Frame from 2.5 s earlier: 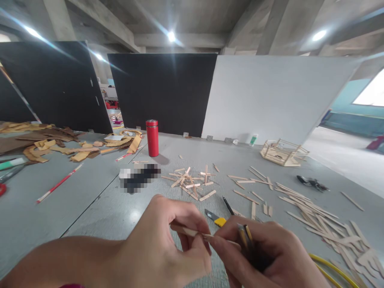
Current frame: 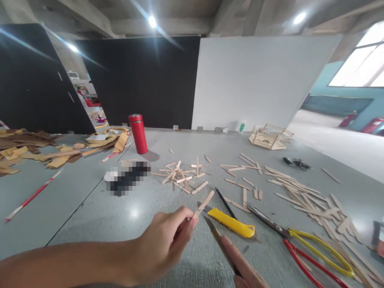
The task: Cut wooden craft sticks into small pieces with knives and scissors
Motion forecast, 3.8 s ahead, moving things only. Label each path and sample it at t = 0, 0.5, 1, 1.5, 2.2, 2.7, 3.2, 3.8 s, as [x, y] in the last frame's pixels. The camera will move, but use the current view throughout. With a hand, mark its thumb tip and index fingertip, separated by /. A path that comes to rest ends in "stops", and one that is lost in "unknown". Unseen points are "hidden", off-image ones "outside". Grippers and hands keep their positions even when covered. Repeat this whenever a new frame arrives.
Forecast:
notched wooden craft stick: [201, 208] [199, 213] [202, 216] [200, 216] [198, 212] [197, 212] [197, 211] [200, 217]
left hand: [193, 223]/[192, 233] [192, 228]/[188, 236] [192, 224]/[189, 238] [191, 225]/[186, 239] [191, 223]/[184, 237] [191, 225]/[184, 237] [191, 226]/[183, 237] [193, 230]/[188, 242]

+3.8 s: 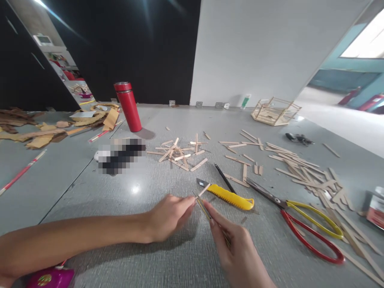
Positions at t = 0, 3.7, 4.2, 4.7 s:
notched wooden craft stick: [202, 193] [209, 190] [221, 210] [199, 209]
slim metal craft knife: [216, 226] hidden hidden [216, 218]
left hand: [194, 206]/[189, 216] [194, 199]/[195, 213] [201, 206]/[200, 226] [197, 207]/[192, 218]

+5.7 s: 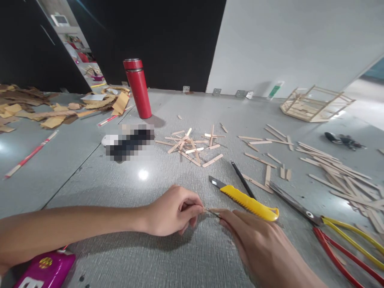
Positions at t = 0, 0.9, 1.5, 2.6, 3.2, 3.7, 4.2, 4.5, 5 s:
notched wooden craft stick: [209, 211] [211, 211] [211, 209] [214, 198] [206, 186] [210, 189] [212, 192] [212, 190] [212, 189]
slim metal craft knife: hidden [215, 216] [213, 214] [220, 209] [217, 212] [215, 212] [215, 212] [213, 208] [211, 204]
left hand: [206, 209]/[199, 225] [205, 208]/[199, 222] [206, 209]/[199, 223] [208, 203]/[201, 212] [202, 198]/[200, 212] [204, 203]/[195, 218] [204, 203]/[191, 217] [205, 200]/[195, 214] [205, 199]/[193, 212]

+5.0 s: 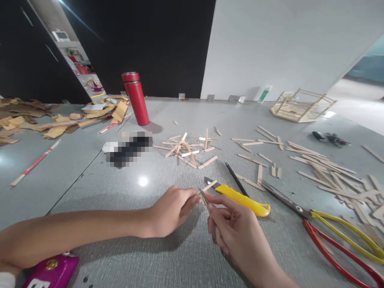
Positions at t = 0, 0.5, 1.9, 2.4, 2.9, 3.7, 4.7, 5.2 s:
notched wooden craft stick: [206, 188] [208, 187] [199, 174] [202, 180] [205, 181] [204, 187] [202, 185] [200, 183]
slim metal craft knife: [206, 202] [206, 198] [221, 206] [214, 203] [212, 203] [208, 200] stops
left hand: [200, 198]/[190, 211] [196, 196]/[189, 208] [192, 183]/[190, 195] [195, 189]/[194, 199] [195, 189]/[195, 201] [194, 196]/[186, 208] stops
right hand: [206, 201]/[201, 198] [206, 197]/[203, 194] [217, 193]/[213, 193] [212, 207]/[206, 196] [210, 207]/[203, 200] [209, 198]/[206, 200] [204, 203]/[203, 200] [203, 204]/[202, 200]

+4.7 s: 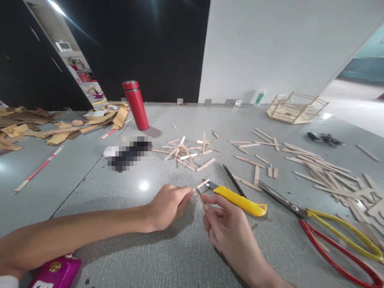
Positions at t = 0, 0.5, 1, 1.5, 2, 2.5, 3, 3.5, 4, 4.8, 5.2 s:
notched wooden craft stick: [200, 186] [198, 185] [196, 182] [204, 176] [208, 189] [206, 202] [208, 211] [225, 232] [217, 236] [195, 215] [194, 218]
slim metal craft knife: [202, 201] [202, 200] [202, 200] [207, 198] [206, 210] [206, 212] [208, 221] [190, 214] [190, 214] [277, 210] [238, 217]
left hand: [191, 195]/[184, 207] [191, 195]/[183, 207] [191, 191]/[183, 204] [189, 186]/[195, 198] [181, 213]/[193, 228] [184, 221]/[207, 217] [186, 230]/[211, 224] [191, 246]/[200, 251] [191, 247]/[198, 252] [188, 204]/[185, 210] [192, 210]/[186, 213]
right hand: [202, 204]/[201, 201] [201, 204]/[200, 201] [201, 202]/[200, 203] [210, 203]/[211, 193] [207, 207]/[206, 199] [205, 209]/[204, 199] [203, 214]/[200, 201] unknown

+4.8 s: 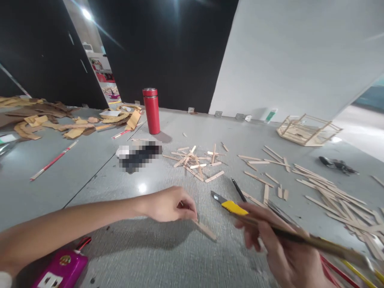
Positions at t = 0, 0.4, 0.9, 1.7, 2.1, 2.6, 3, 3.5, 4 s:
notched wooden craft stick: [204, 229] [202, 231] [199, 229] [199, 228] [198, 227] [197, 224] stops
slim metal craft knife: [294, 237] [252, 238] [242, 254] [237, 251] [233, 258] [225, 262] [219, 279] [220, 282] [234, 252]
right hand: [252, 220]/[241, 217] [209, 215]/[213, 230] [209, 228]/[211, 244] [207, 229]/[212, 247] [208, 231]/[211, 246] [204, 237]/[208, 255] [203, 248]/[202, 259] [202, 243]/[202, 255] [206, 226]/[211, 243]

